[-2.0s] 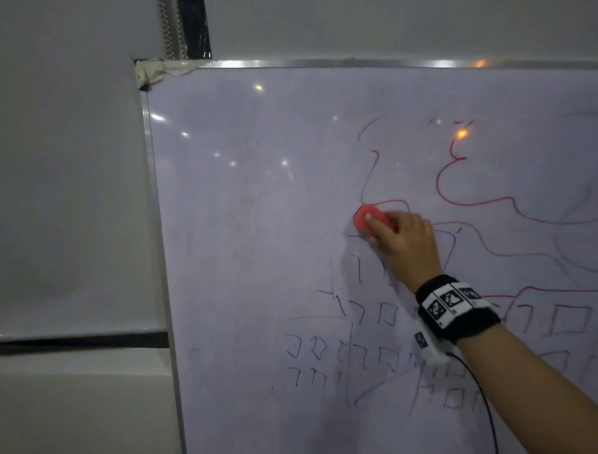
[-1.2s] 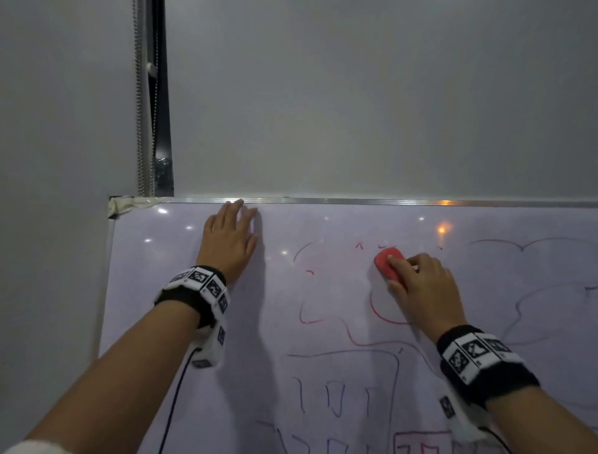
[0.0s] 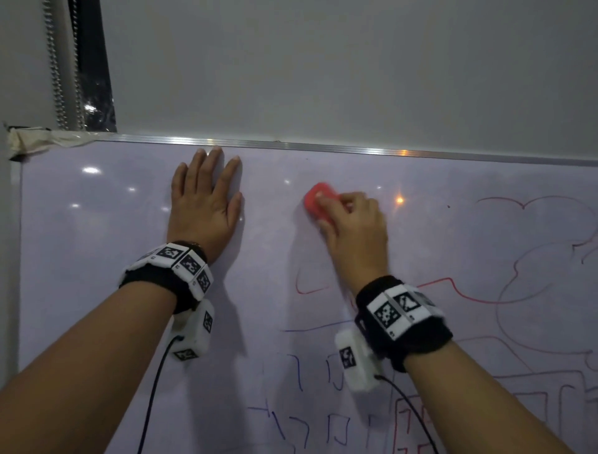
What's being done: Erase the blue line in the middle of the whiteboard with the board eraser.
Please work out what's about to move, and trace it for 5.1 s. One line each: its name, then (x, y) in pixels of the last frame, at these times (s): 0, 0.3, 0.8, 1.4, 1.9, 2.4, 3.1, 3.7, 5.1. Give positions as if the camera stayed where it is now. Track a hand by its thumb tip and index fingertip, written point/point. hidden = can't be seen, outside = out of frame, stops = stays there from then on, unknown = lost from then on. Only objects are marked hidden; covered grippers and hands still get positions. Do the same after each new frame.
red board eraser: (321, 201) (368, 228) (394, 277) (372, 271) (392, 321) (405, 327) (412, 305) (333, 389) (316, 339)
left hand: (236, 192)/(230, 157) (238, 192)/(231, 157) (265, 224)/(268, 189) (271, 228)/(273, 194) stops
right hand: (321, 225)/(323, 202) (362, 243)/(364, 228) (383, 288)/(397, 268) (370, 290)/(373, 260) (401, 345)/(390, 318) (410, 349)/(407, 321) (402, 321)/(410, 298) (321, 408)/(329, 378) (309, 357)/(317, 328)

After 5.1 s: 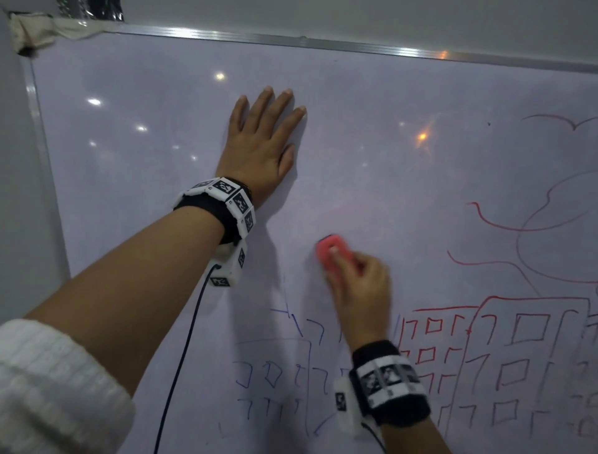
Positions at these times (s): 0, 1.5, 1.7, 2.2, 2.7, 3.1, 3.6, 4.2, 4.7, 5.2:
red board eraser: (335, 255) (287, 276) (293, 346) (309, 362) (322, 365) (336, 347) (353, 343) (397, 268) (390, 322) (383, 351)
left hand: (291, 144)/(298, 105) (287, 157)/(296, 114) (288, 158)/(296, 115) (288, 158)/(295, 115) (288, 158)/(295, 115) (287, 158)/(295, 115) (287, 159)/(295, 116) (287, 159)/(294, 115) (289, 189)/(292, 146) (289, 188)/(291, 145)
right hand: (327, 271)/(337, 243) (285, 293)/(281, 270) (303, 369)/(287, 339) (309, 388)/(303, 353) (324, 399)/(311, 365) (325, 358)/(338, 339) (348, 349)/(361, 339) (385, 280)/(401, 264) (374, 332)/(395, 319) (377, 361)/(389, 345)

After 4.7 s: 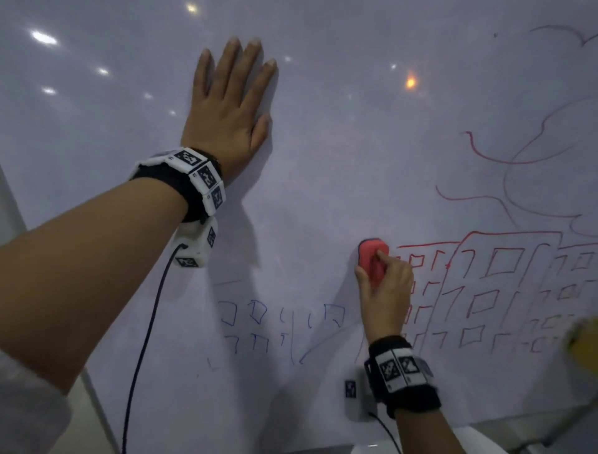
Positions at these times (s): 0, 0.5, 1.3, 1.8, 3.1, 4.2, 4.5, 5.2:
red board eraser: (374, 258) (366, 286) (304, 354) (286, 362) (228, 278) (204, 336) (201, 369) (244, 385)
left hand: (267, 111)/(270, 57) (268, 110)/(267, 54) (267, 110)/(267, 57) (218, 126)/(219, 79) stops
right hand: (358, 268)/(378, 256) (360, 294)/(372, 280) (316, 358)/(304, 357) (300, 369)/(285, 370) (248, 286)/(221, 273) (222, 347)/(196, 338) (222, 380)/(199, 376) (258, 393)/(242, 392)

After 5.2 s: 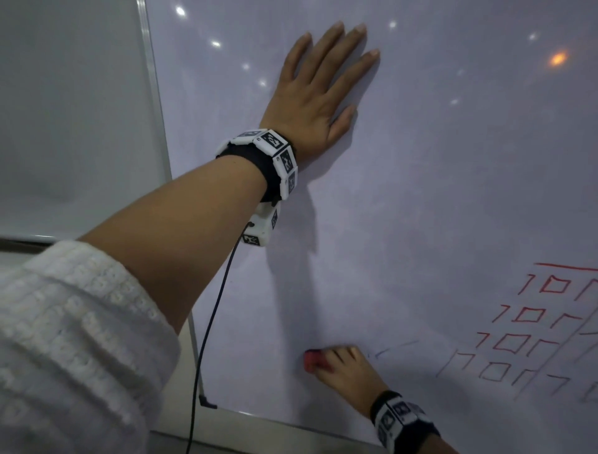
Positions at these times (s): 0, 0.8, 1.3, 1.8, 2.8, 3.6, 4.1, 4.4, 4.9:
red board eraser: (317, 360) (369, 363) (394, 358) (410, 360) outside outside outside outside outside
left hand: (354, 96)/(366, 44) (354, 98)/(367, 43) (353, 97)/(368, 43) (352, 100)/(370, 45) (560, 126)/(578, 66) (565, 124)/(580, 62) (565, 123)/(574, 65) (560, 125)/(571, 67) (582, 119)/(587, 64)
right hand: (329, 372)/(314, 366) (385, 375)/(370, 368) (411, 369)/(391, 359) (437, 395)/(411, 365) outside outside outside outside outside

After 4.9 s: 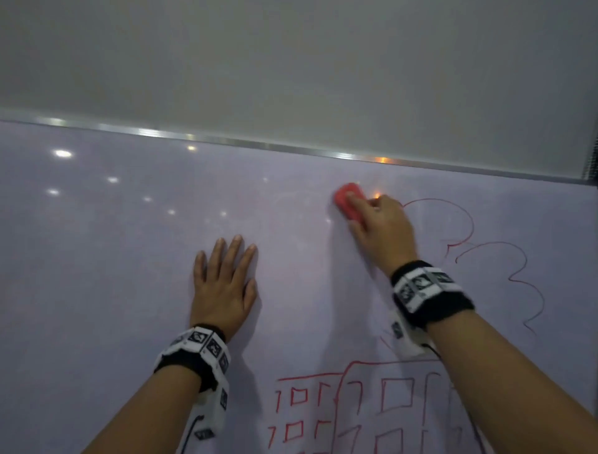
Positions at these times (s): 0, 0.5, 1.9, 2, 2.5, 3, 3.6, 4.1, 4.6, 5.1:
red board eraser: (350, 202) (411, 201) (475, 213) (466, 212) (438, 249) (406, 277) (431, 251) (431, 237) (390, 278) (386, 333)
left hand: (253, 274)/(250, 242) (252, 276)/(250, 241) (310, 261)/(312, 231) stops
right hand: (355, 219)/(352, 196) (407, 218)/(415, 193) (476, 222)/(478, 204) (466, 220)/(467, 203) (438, 265)/(439, 244) (407, 291)/(401, 267) (412, 266)/(414, 248) (427, 248)/(427, 230) (382, 290)/(382, 274) (365, 353)/(370, 340)

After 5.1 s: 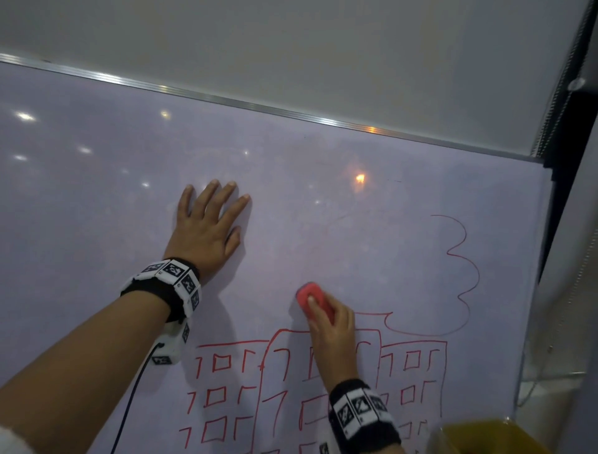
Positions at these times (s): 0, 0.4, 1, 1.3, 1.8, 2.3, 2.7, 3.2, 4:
red board eraser: (314, 301) (314, 261) (383, 296) (330, 312) (384, 319) (442, 329) (481, 328) (481, 297) (447, 250)
left hand: (237, 225)/(241, 194) (237, 227)/(240, 196) (236, 226)/(240, 194) (236, 227)/(240, 196) (290, 234)/(296, 204) stops
right hand: (291, 321)/(297, 308) (311, 280)/(314, 255) (371, 304)/(383, 288) (326, 320)/(330, 306) (373, 329)/(384, 312) (431, 335)/(447, 324) (475, 330)/(491, 322) (475, 295)/(495, 292) (433, 258)/(457, 237)

